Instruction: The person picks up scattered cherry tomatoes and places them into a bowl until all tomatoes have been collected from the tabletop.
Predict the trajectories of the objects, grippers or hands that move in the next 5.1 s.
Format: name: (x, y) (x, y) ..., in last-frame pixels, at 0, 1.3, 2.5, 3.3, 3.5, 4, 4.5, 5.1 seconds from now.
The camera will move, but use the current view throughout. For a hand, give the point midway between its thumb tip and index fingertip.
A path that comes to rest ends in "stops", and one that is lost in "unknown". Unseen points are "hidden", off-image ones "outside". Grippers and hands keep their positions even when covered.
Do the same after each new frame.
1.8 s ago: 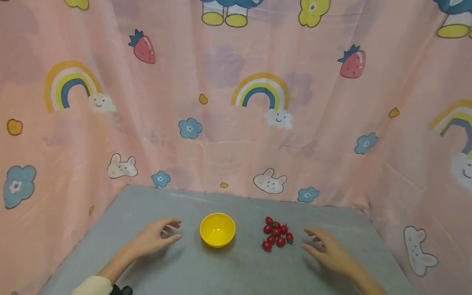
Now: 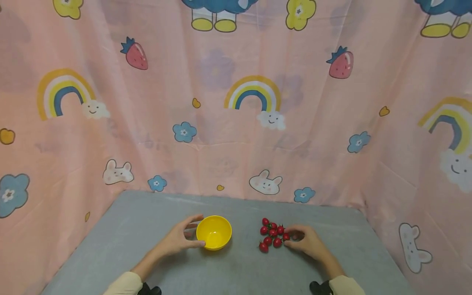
red cherry tomato: (286, 238) (271, 223) (229, 225) (216, 236) stops
right hand: (289, 236) (275, 221) (235, 224) (246, 222) (255, 221) (284, 221) (294, 226) (287, 226)

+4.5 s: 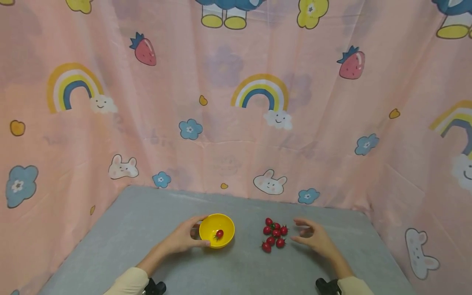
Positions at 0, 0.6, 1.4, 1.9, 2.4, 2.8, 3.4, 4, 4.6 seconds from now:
red cherry tomato: (284, 231) (284, 231) (284, 230) (289, 230) (295, 227) (291, 224) (276, 224) (259, 224) (243, 223)
right hand: (298, 227) (291, 226) (289, 229) (294, 230) (300, 226) (297, 224) (281, 223) (265, 224) (249, 222)

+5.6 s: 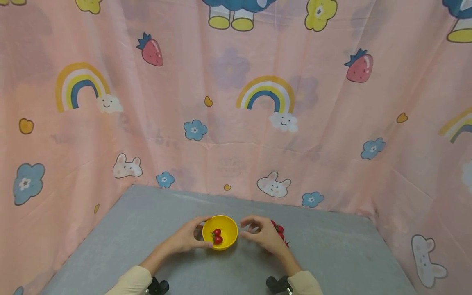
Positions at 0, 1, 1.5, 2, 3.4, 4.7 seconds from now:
red cherry tomato: (284, 247) (284, 247) (284, 247) (284, 246) (284, 236) (257, 228)
right hand: (247, 227) (285, 232) (291, 239) (288, 245) (288, 235) (263, 227)

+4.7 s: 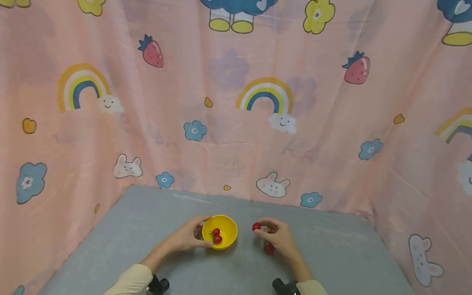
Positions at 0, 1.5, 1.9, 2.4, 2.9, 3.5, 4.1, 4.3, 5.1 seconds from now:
red cherry tomato: (257, 227) (223, 236) stops
right hand: (262, 226) (242, 227) (255, 228) (277, 227) (290, 232) (291, 237) (286, 244) (283, 246) (273, 249)

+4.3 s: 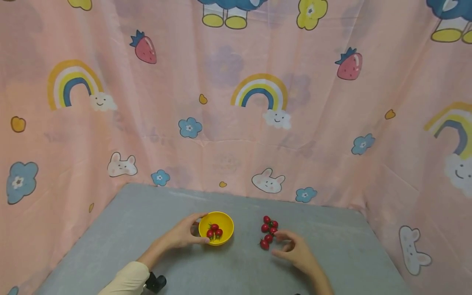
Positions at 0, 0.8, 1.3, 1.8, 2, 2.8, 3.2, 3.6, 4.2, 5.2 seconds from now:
red cherry tomato: (265, 244) (265, 244) (265, 245) (266, 241) (265, 238) (248, 223) (239, 221) (231, 221) (225, 232) (225, 232)
right hand: (279, 240) (269, 244) (268, 245) (269, 240) (268, 237) (253, 223) (244, 220) (236, 220) (242, 222) (272, 232)

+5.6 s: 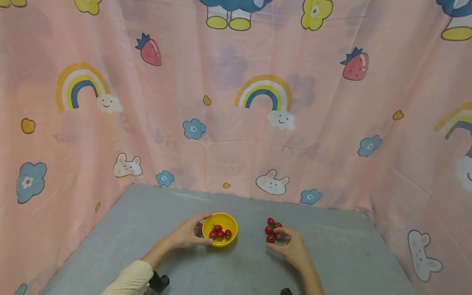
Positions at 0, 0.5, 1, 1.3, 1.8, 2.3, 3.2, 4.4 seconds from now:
red cherry tomato: (271, 239) (271, 239) (272, 241) (272, 241) (271, 237) (261, 230) (234, 221) (224, 227)
right hand: (276, 237) (275, 239) (275, 241) (276, 240) (274, 236) (265, 229) (239, 221) (258, 222)

